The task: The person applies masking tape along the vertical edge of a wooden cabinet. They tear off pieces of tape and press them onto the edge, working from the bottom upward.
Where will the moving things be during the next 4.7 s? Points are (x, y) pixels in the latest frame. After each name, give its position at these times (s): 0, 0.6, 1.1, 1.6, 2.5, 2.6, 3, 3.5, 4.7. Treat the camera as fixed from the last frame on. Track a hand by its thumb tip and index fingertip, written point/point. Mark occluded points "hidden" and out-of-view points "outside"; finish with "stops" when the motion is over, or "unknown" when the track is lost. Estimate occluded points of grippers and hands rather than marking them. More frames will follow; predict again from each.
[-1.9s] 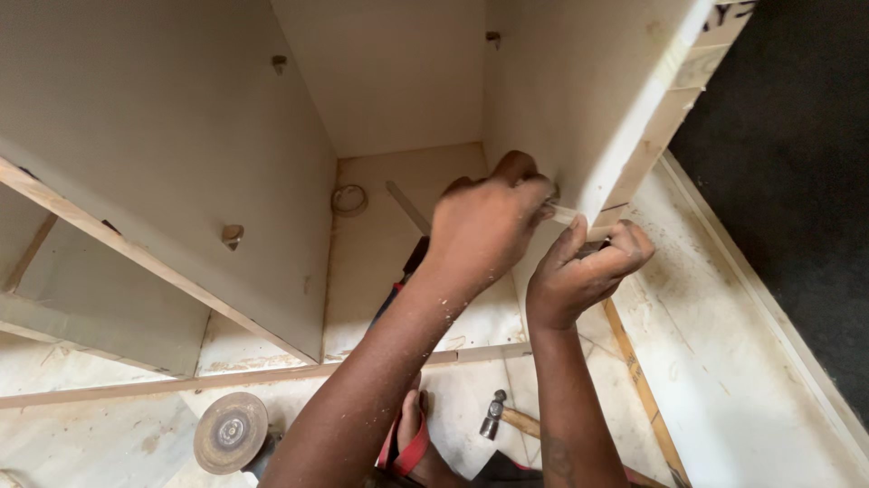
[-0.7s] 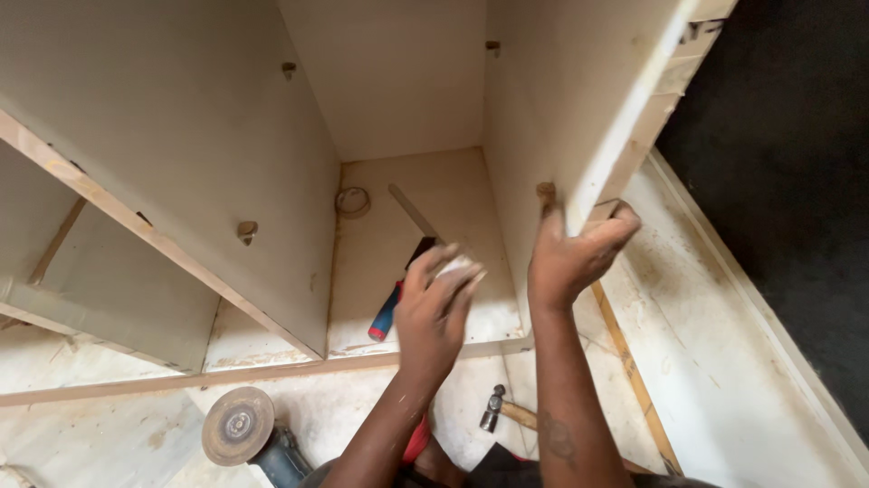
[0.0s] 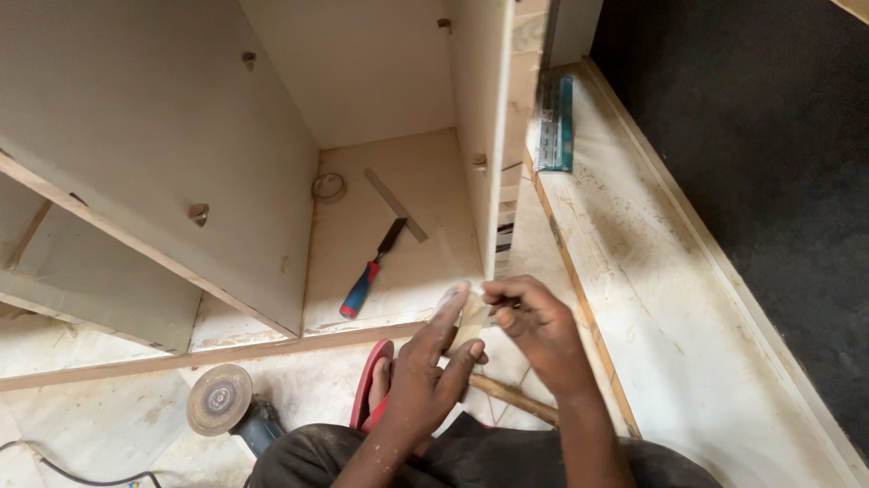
roll of masking tape: (464, 321) (457, 238) (459, 216) (457, 256) (439, 201) (426, 188) (424, 171) (423, 162) (412, 139)
left hand: (478, 346)/(464, 292) (480, 258)/(426, 209) (478, 238)/(432, 183) (474, 288)/(430, 212) (477, 231)/(476, 193) (475, 215)/(471, 182) (470, 192)/(466, 175) (473, 184)/(463, 177) (457, 162)/(445, 158)
right hand: (497, 315)/(487, 292) (571, 254)/(566, 206) (579, 190)/(565, 146) (553, 222)/(544, 201) (558, 195)/(561, 195) (559, 182)/(561, 184) (564, 161)/(563, 165) (569, 153)/(566, 160) (548, 136)/(532, 140)

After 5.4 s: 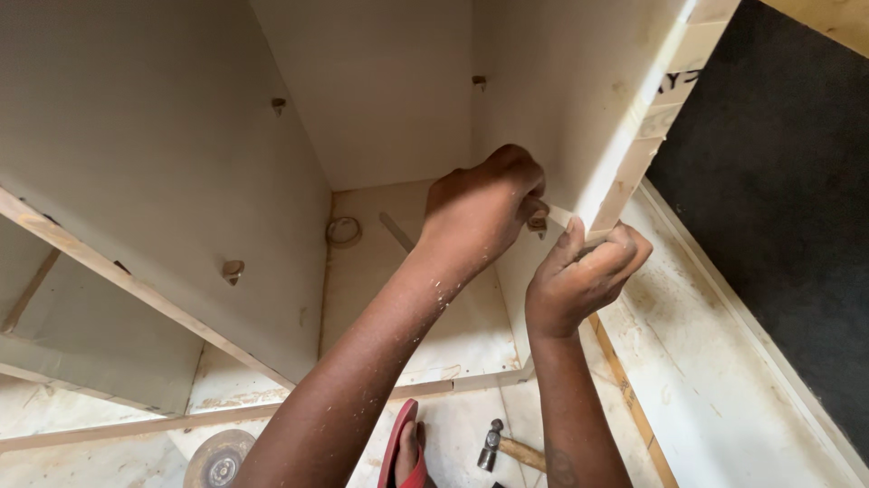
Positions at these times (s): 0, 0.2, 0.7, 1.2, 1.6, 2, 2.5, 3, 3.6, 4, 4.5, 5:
roll of masking tape: hidden hidden hidden (408, 415) outside (469, 454) (490, 393) (495, 393) (495, 387) (494, 388) (493, 405) (492, 405)
left hand: (538, 211)/(528, 195) (538, 204)/(541, 191) (544, 209)/(545, 201) (416, 423)/(403, 387) outside/(383, 463) (487, 479)/(447, 418) (499, 401)/(482, 363) (504, 403)/(486, 363) (504, 399)/(485, 359) (502, 400)/(484, 361) (500, 419)/(480, 380) (500, 420)/(481, 379)
right hand: (574, 217)/(605, 225) (569, 198)/(608, 220) (562, 184)/(604, 223) (534, 209)/(606, 193) (550, 346)/(554, 348) (523, 463)/(513, 450) (535, 434)/(533, 401) (503, 411)/(520, 391) (504, 401)/(519, 384) (494, 405)/(517, 384) (515, 403)/(520, 380) (512, 409)/(516, 384)

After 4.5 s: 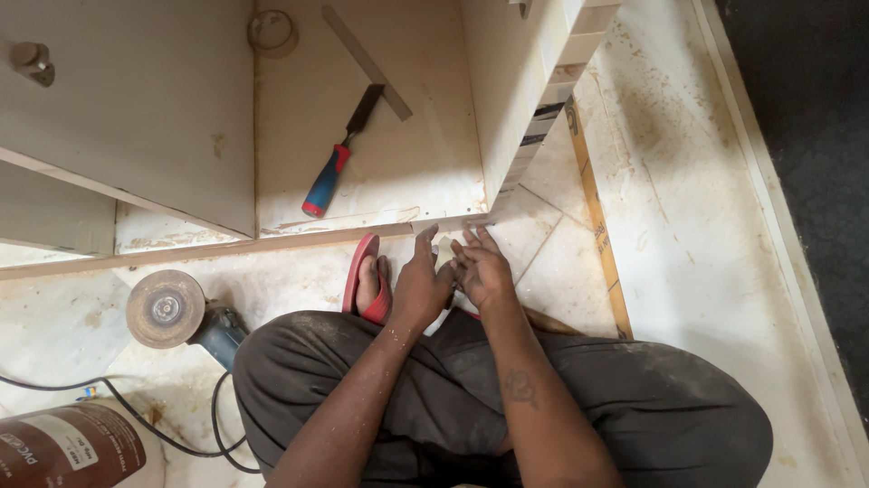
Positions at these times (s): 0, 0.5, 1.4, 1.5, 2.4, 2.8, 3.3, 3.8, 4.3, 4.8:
right hand: (469, 248)/(478, 225) (467, 253)/(474, 229) (479, 245)/(483, 229) (478, 245)/(479, 228) (492, 244)/(502, 221) (494, 235)/(497, 223) (492, 241)/(498, 221) stops

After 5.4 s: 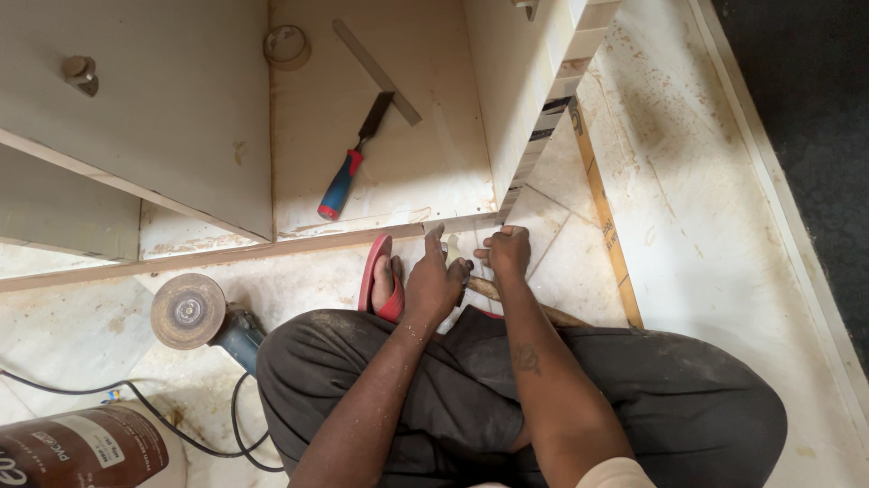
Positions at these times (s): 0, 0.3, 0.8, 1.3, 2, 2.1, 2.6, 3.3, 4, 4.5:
roll of masking tape: (452, 253) (453, 255) (458, 260) (460, 265) (464, 257) (454, 245) (419, 161) outside outside outside
left hand: (464, 262)/(438, 227) (465, 265)/(439, 228) (465, 271)/(442, 230) (471, 283)/(452, 232) (481, 266)/(466, 218) (482, 265)/(474, 218) (469, 175)/(463, 157) outside outside outside
right hand: (498, 236)/(503, 230) (502, 244)/(510, 236) (485, 247)/(490, 227) (488, 234)/(484, 233) (490, 239)/(489, 241) (499, 230)/(499, 229) (559, 154)/(558, 145) outside outside outside

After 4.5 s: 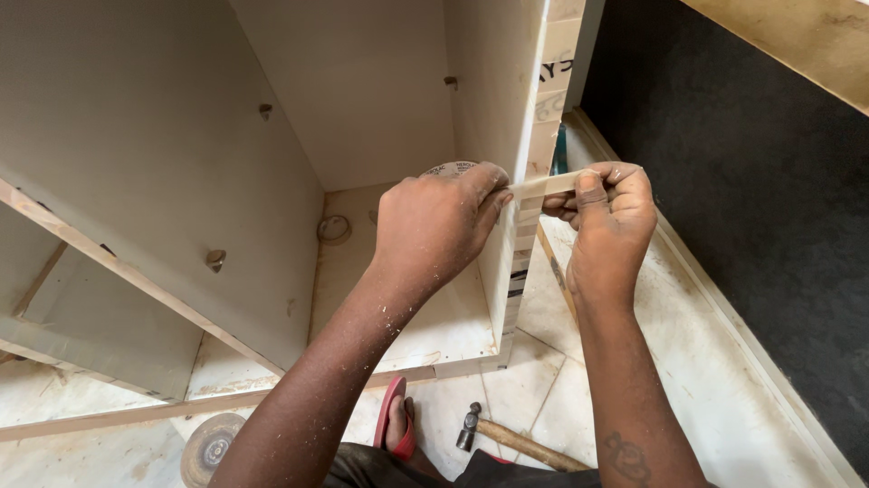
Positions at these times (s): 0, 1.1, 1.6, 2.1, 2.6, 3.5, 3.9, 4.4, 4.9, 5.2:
roll of masking tape: (458, 178) (462, 153) (462, 151) (463, 149) (464, 147) (417, 314) (487, 338) (508, 326) (459, 321) (459, 314)
left hand: (508, 195)/(494, 189) (506, 180)/(499, 169) (512, 167)/(513, 151) (504, 156)/(506, 146) (498, 161)/(496, 150) (437, 334)/(397, 262) (503, 374)/(482, 277) (527, 365)/(527, 288) (476, 345)/(472, 271) (476, 336)/(467, 269)
right hand: (587, 170)/(585, 173) (540, 152)/(549, 135) (523, 174)/(562, 180) (525, 146)/(570, 168) (522, 144)/(573, 163) (529, 229)/(553, 213) (512, 350)/(513, 314) (545, 319)/(545, 311) (565, 182)/(561, 141) (564, 162)/(563, 139)

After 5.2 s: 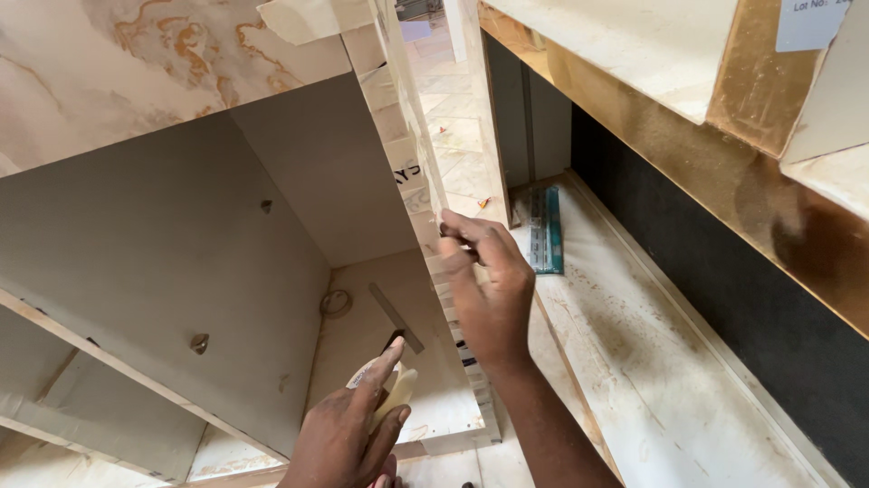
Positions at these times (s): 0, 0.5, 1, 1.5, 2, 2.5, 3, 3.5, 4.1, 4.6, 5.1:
roll of masking tape: (384, 389) (391, 383) (392, 375) (391, 362) (401, 346) (369, 362) (363, 362) (354, 353) (354, 356) (360, 362) (360, 369)
left hand: (404, 411)/(392, 343) (409, 404)/(395, 331) (406, 393)/(384, 321) (404, 387)/(373, 308) (429, 386)/(406, 295) (397, 392)/(373, 305) (385, 388)/(358, 306) (378, 384)/(343, 289) (390, 402)/(360, 284) (373, 429)/(367, 303) (389, 420)/(367, 297)
right hand: (447, 241)/(447, 219) (482, 206)/(471, 215) (458, 252)/(437, 231) (460, 295)/(455, 273) (472, 288)/(463, 253) (441, 209)/(429, 175) (462, 239)/(456, 205) (446, 299)/(464, 308) (419, 365)/(433, 293) (428, 349)/(431, 344) (410, 360)/(419, 348)

